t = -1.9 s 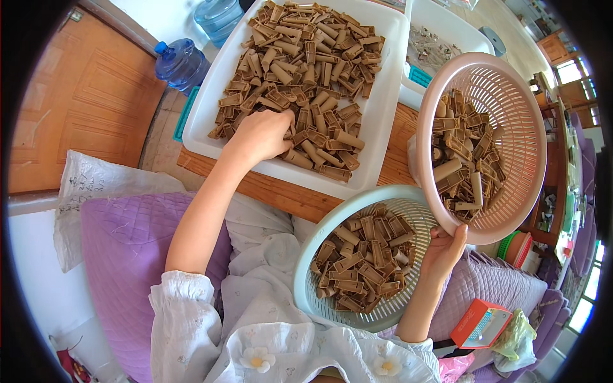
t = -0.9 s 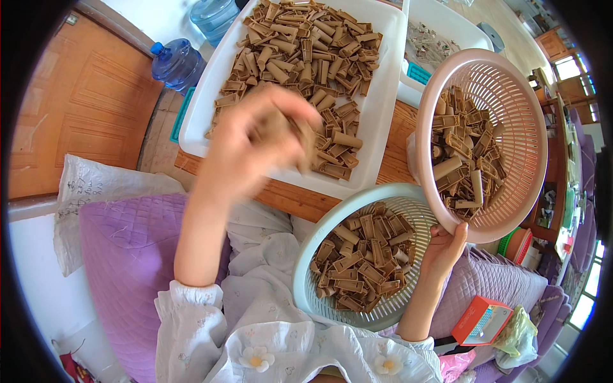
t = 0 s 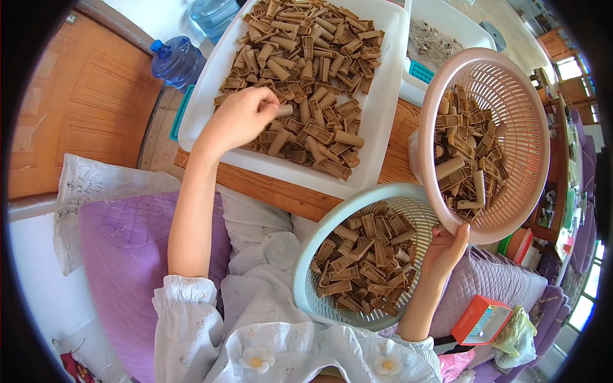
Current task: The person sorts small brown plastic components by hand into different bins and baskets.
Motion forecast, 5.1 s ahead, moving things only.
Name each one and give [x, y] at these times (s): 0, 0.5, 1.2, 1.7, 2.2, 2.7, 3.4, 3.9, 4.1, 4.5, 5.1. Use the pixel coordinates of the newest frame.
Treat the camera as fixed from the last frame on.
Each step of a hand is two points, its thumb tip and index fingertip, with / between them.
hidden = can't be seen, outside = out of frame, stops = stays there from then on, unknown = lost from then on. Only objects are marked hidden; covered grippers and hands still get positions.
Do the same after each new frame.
handful of brown plastic pieces: [278, 109] [260, 100] [266, 126] [277, 120] [281, 131] [267, 118] [321, 174] [483, 129] [483, 131] [469, 101] [474, 100]
left hand: [275, 109]/[272, 109] [263, 84]/[268, 91] [264, 135]/[259, 129] [263, 126]/[273, 113] [270, 135]/[275, 125] [264, 126]/[259, 118] [313, 177]/[323, 176] [493, 157]/[473, 144] [484, 145]/[473, 131] [459, 101]/[466, 95] [474, 110]/[474, 91]
right hand: [468, 225]/[458, 220] [467, 225]/[457, 220] [467, 225]/[458, 220] [467, 224]/[458, 219] [467, 224]/[458, 220] [466, 223]/[458, 219] [466, 222]/[457, 218] [457, 217]/[454, 212] [455, 214]/[452, 211] [453, 213]/[450, 209] [451, 213]/[450, 206]

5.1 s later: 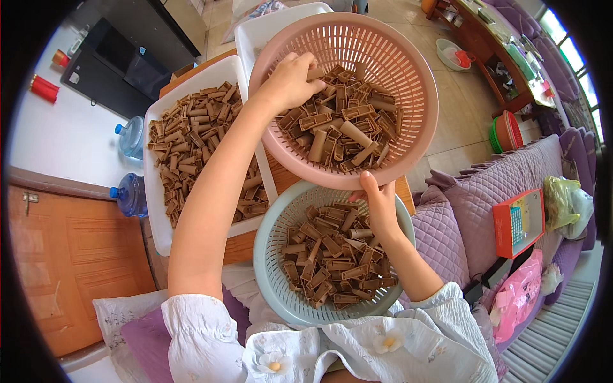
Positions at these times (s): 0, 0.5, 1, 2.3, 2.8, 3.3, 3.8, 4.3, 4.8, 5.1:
handful of brown plastic pieces: [315, 75] [322, 73] [322, 91] [295, 85] [283, 82] hidden hidden hidden hidden hidden
handful of brown plastic pieces: hidden hidden hidden hidden hidden hidden hidden hidden [218, 167] [225, 180]
left hand: [320, 82]/[311, 68] [332, 88]/[310, 76] [323, 77]/[340, 83] [294, 81]/[299, 81] [295, 88]/[290, 83] [311, 297]/[336, 246] [233, 200]/[236, 185] [233, 171]/[236, 163] [218, 172]/[219, 164] [229, 191]/[223, 180]

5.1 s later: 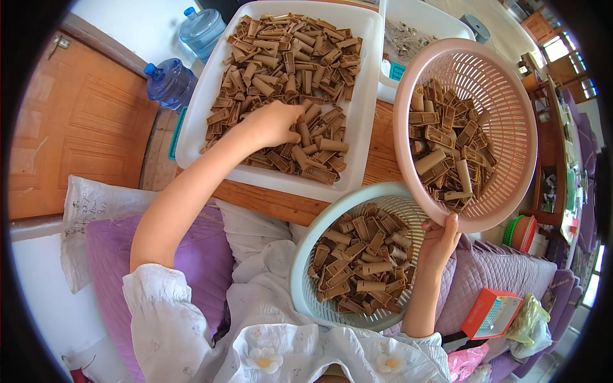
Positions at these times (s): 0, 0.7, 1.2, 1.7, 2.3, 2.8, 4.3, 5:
handful of brown plastic pieces: [298, 123] [279, 96] [291, 128] [286, 114] [288, 129] [303, 142] hidden hidden
left hand: [296, 137]/[296, 121] [286, 110]/[284, 106] [280, 132]/[285, 126] [285, 118]/[286, 112] [283, 146]/[289, 128] [306, 155]/[303, 141] [270, 139]/[261, 115] [281, 132]/[282, 119]

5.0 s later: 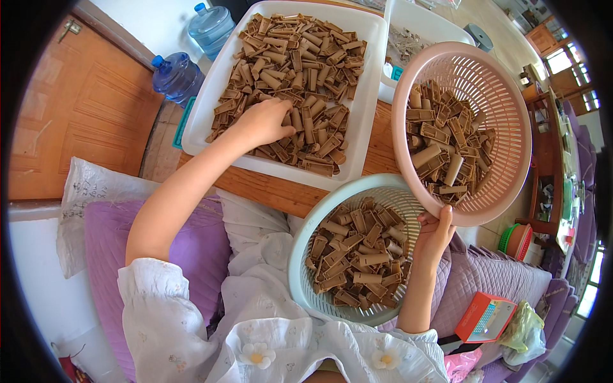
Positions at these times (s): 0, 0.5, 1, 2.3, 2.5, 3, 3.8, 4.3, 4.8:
handful of brown plastic pieces: [288, 117] [279, 98] [288, 72] hidden hidden hidden hidden hidden hidden
handful of brown plastic pieces: hidden hidden hidden hidden hidden hidden [350, 87] [338, 44] hidden
left hand: [284, 126]/[286, 114] [289, 110]/[286, 104] [292, 84]/[295, 74] [361, 29]/[355, 39] [346, 90]/[339, 78] [337, 66]/[340, 68] [355, 83]/[339, 72] [346, 39]/[335, 42] [489, 159]/[478, 102]

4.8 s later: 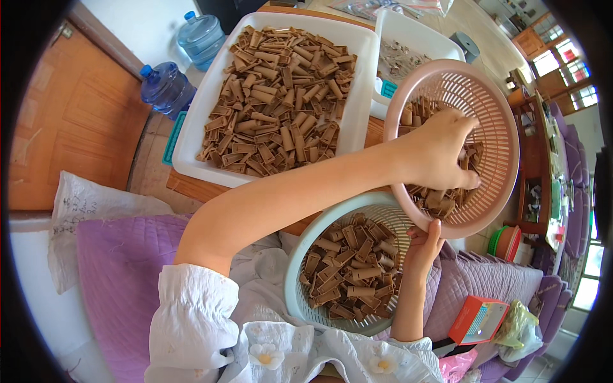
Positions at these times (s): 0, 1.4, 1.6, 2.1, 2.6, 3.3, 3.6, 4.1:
handful of brown plastic pieces: hidden hidden hidden hidden hidden hidden [275, 46] [301, 8]
left hand: [478, 176]/[468, 119] [261, 72]/[271, 58] [282, 103]/[299, 91] [267, 127]/[290, 110] [266, 65]/[275, 58] [264, 46]/[259, 36] [272, 52]/[275, 41] outside

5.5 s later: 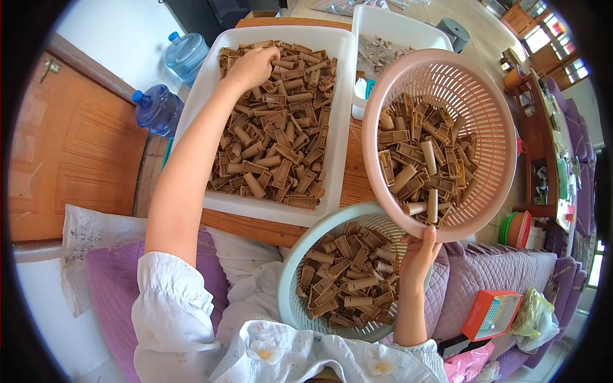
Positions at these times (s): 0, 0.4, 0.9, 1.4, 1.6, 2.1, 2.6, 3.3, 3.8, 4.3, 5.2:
brown plastic piece: hidden [266, 81] [364, 13] hidden hidden hidden hidden hidden hidden hidden hidden
brown plastic piece: hidden hidden hidden hidden hidden hidden [302, 74] [320, 26] hidden hidden hidden
left hand: [273, 60]/[273, 55] [267, 91]/[266, 77] [361, 16]/[361, 23] [303, 93]/[304, 90] [298, 99]/[299, 93] [301, 100]/[308, 91] [294, 80]/[298, 76] [327, 39]/[330, 40] [309, 141]/[310, 128] [403, 111]/[407, 81] [270, 127]/[284, 118]

